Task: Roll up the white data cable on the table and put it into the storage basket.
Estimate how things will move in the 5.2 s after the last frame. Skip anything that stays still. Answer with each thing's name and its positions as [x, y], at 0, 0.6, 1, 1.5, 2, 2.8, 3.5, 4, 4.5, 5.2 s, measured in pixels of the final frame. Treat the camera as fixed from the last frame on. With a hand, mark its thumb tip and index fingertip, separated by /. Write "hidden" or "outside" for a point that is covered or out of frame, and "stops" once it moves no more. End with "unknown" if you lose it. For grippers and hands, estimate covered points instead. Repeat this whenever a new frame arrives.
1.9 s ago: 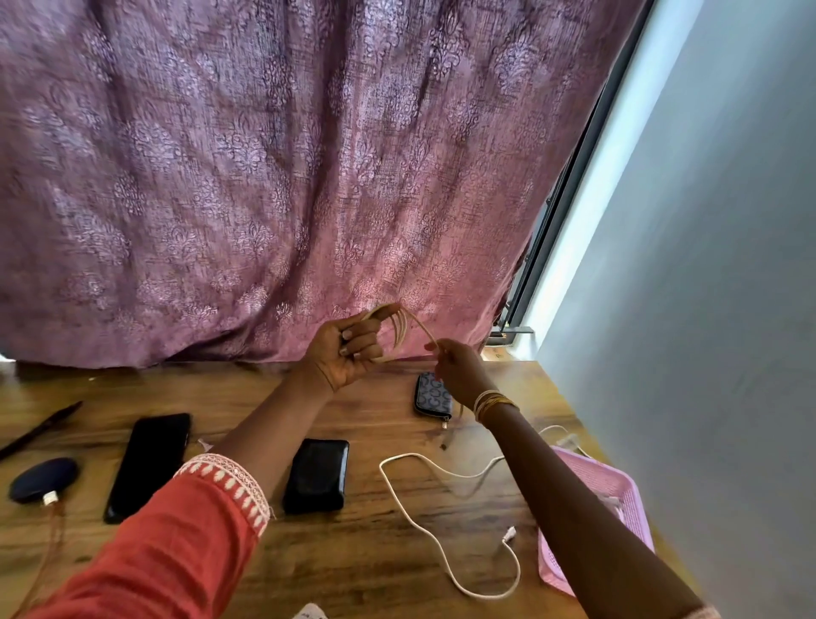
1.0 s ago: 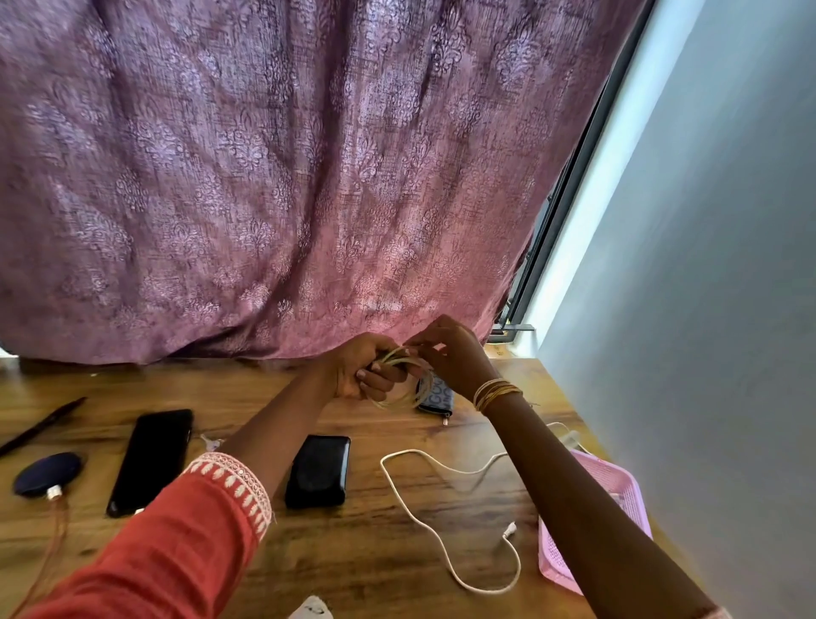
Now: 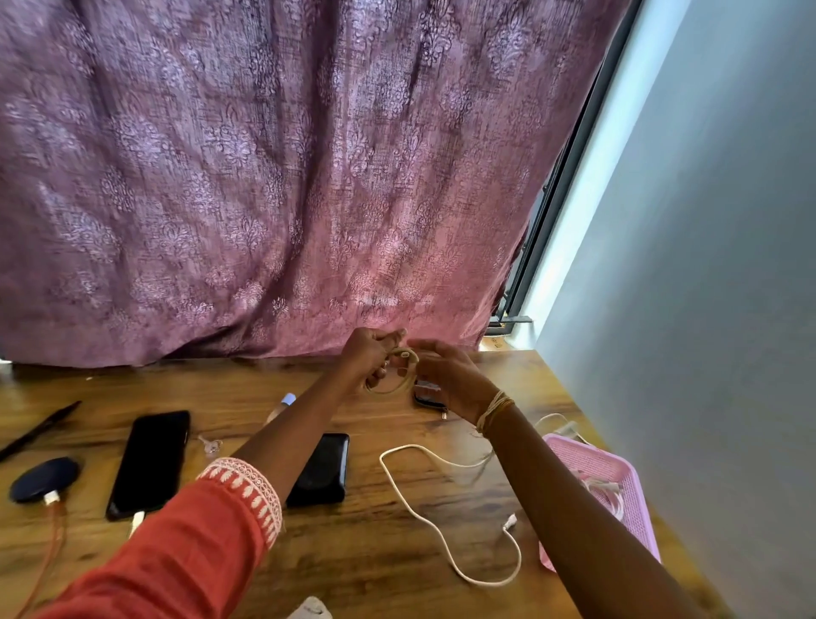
yellowish-beige cable: [396, 370] [432, 389] [446, 401] [475, 397] [532, 399] [623, 474] [607, 536] [584, 537] stops
white data cable: [433, 522] [433, 522] [433, 522] [433, 522] [433, 522] [433, 522] [433, 522] [433, 522] [448, 491] [418, 433]
left hand: [404, 331]/[399, 346] [439, 344]/[427, 377] [453, 379]/[454, 393] [466, 391]/[474, 386] [505, 379]/[510, 377] [579, 456]/[580, 468] [573, 515]/[574, 500] [508, 471]/[515, 462] [465, 466]/[463, 460] [418, 383]/[431, 400]
right hand: [408, 363]/[402, 352] [442, 351]/[441, 359] [454, 367]/[456, 356] [492, 361]/[494, 363] [530, 372]/[522, 384] [612, 446]/[604, 453] [587, 530]/[591, 529] [595, 492]/[585, 487] [529, 466]/[514, 451] [523, 385]/[516, 380]

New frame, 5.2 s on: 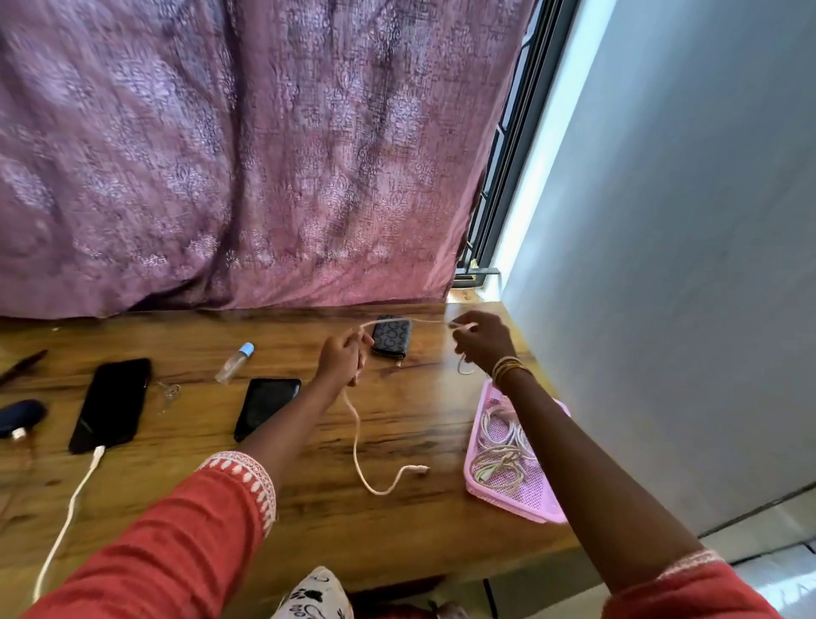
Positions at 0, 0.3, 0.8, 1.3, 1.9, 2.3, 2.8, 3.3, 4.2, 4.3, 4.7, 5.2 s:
white data cable: [358, 376] [395, 346] [386, 367] [403, 408] [394, 436] [383, 402] [362, 405] [346, 387] [307, 315] [304, 312] [295, 314] [308, 311]
left hand: [357, 330]/[369, 346] [382, 290]/[394, 305] [356, 325]/[365, 340] [360, 314]/[364, 333] [311, 310]/[310, 307] [326, 324]/[335, 341] [308, 292]/[324, 296] [305, 334]/[324, 345] [296, 263]/[309, 259] [299, 288]/[315, 283] [310, 286]/[322, 306] [295, 268]/[305, 265]
right hand: [458, 332]/[454, 327] [382, 364]/[383, 374] [426, 329]/[426, 335] [388, 335]/[383, 328] [329, 383]/[327, 389] [331, 320]/[333, 320] [316, 367]/[306, 376] [308, 318]/[318, 327] [295, 323]/[290, 323] [295, 318]/[294, 316] [314, 280]/[314, 276] [328, 339]/[310, 330]

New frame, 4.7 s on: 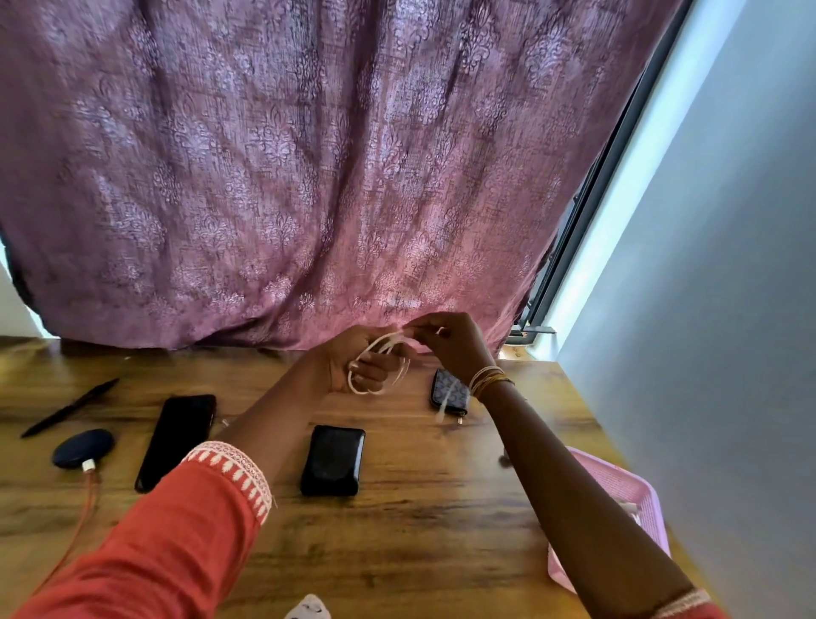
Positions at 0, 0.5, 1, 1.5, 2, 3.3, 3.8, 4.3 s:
white data cable: [379, 364] [386, 361] [365, 383] [373, 390] [387, 378] [390, 378] [385, 389] [388, 399]
left hand: [405, 337]/[420, 359] [387, 318]/[399, 316] [387, 372]/[397, 390] [394, 365]/[391, 387] [400, 321]/[388, 352] [391, 320]/[386, 357] [386, 335]/[383, 368] [395, 349]/[392, 377]
right hand: [408, 332]/[406, 328] [411, 392]/[390, 381] [389, 364]/[388, 373] [395, 358]/[394, 361] [398, 374]/[399, 377] [401, 371]/[389, 371] [396, 376]/[388, 363] [393, 375]/[398, 378]

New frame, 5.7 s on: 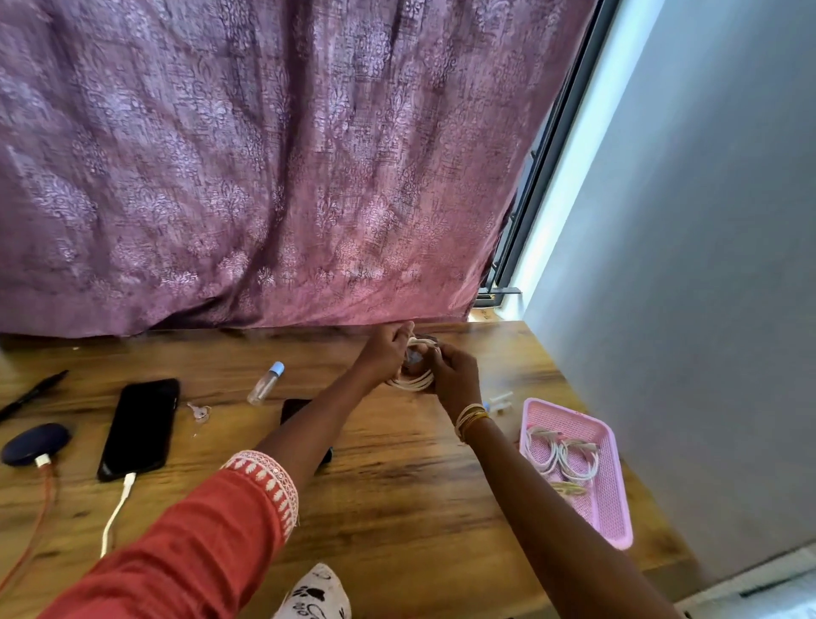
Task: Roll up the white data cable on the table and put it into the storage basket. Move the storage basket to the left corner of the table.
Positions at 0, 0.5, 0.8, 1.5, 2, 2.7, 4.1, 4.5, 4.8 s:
yellowish-beige cable: [569, 488] [569, 488] [569, 488] [569, 488] [572, 502] [377, 460] outside outside outside
white data cable: [413, 365] [534, 437] [574, 477] [584, 508] [585, 506] [406, 453] outside outside outside
pink plastic basket: [574, 467] [574, 467] [574, 467] [574, 467] [572, 469] [386, 416] outside outside outside
left hand: [409, 324]/[415, 340] [529, 409]/[530, 417] [566, 458]/[563, 456] [572, 491]/[552, 439] [525, 478]/[517, 449] [336, 446]/[328, 417] outside outside outside
right hand: [431, 349]/[418, 356] [552, 407]/[540, 424] [591, 452]/[587, 453] [591, 500]/[589, 485] [599, 499]/[599, 483] [419, 447]/[416, 428] outside outside outside

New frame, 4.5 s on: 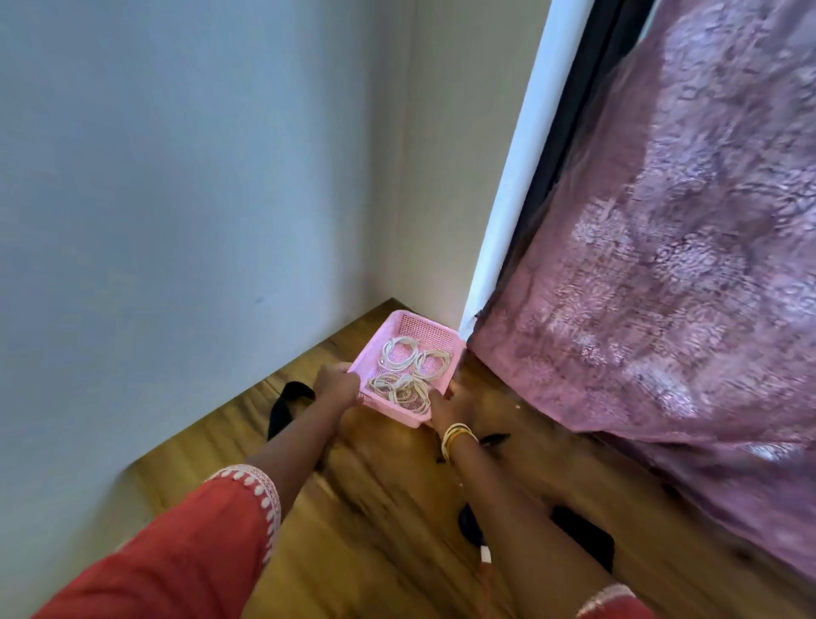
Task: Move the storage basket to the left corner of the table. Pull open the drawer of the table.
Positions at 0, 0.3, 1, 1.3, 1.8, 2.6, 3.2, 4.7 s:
yellowish-beige cable: [389, 385] [375, 356] [364, 341] [364, 341] hidden hidden hidden hidden
white data cable: [411, 393] [396, 360] [378, 348] [378, 348] [378, 348] [378, 348] hidden hidden
pink plastic basket: [407, 366] [394, 340] [385, 327] stops
left hand: [354, 379]/[362, 369] [340, 348]/[346, 339] [347, 342]/[346, 350] [391, 369]/[374, 356] outside/[509, 556] outside outside outside
right hand: [428, 388]/[428, 382] [412, 355]/[415, 356] [401, 379]/[414, 373] [422, 425]/[439, 396] outside/[579, 606] outside unknown

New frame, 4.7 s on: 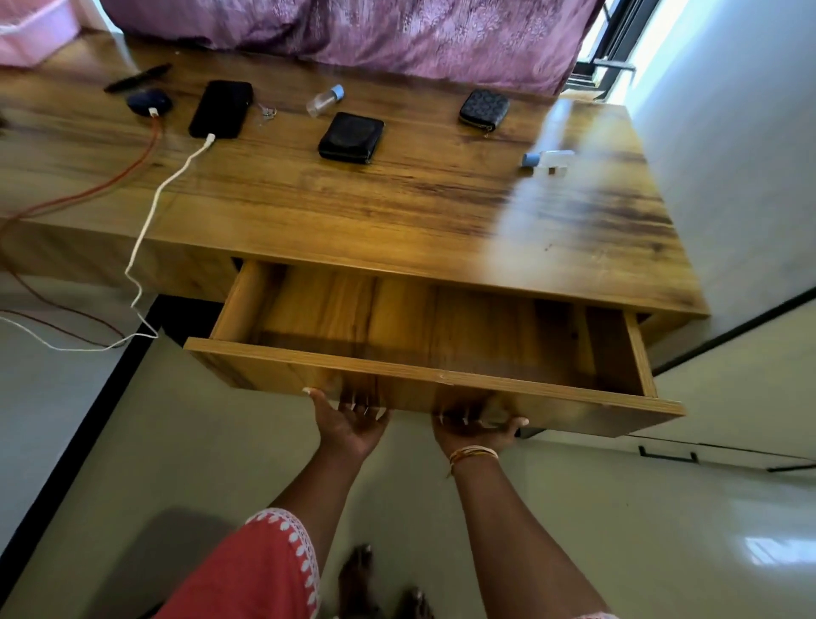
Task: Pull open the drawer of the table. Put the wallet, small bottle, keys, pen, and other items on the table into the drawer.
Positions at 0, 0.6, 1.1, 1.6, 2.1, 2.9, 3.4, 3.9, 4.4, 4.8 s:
wooden drawer: [433, 351] [426, 400] [430, 383] stops
plain black wallet: [351, 138] [351, 138] [351, 138] [351, 138] [351, 138] [351, 138] [351, 138] [376, 151] [435, 171] [435, 195]
small clear bottle with blue cap: [547, 160] [547, 160] [547, 160] [547, 160] [547, 160] [547, 160] [547, 160] [547, 160] [552, 161] [512, 217]
left hand: [314, 380]/[361, 375] [278, 543]/[343, 522] [302, 562]/[350, 550] [310, 566]/[379, 577] [313, 406]/[331, 392] [364, 194]/[361, 194] [368, 181]/[315, 147] [399, 163]/[350, 129] [455, 187]/[406, 145] [458, 215]/[403, 175]
right hand: [523, 404]/[472, 386] [534, 565]/[473, 534] [504, 573]/[453, 558] [460, 611]/[446, 610] [418, 452]/[412, 411] [414, 224]/[410, 204] [394, 200]/[408, 187] [423, 180]/[424, 174] [534, 167]/[534, 165] [503, 220]/[514, 218]

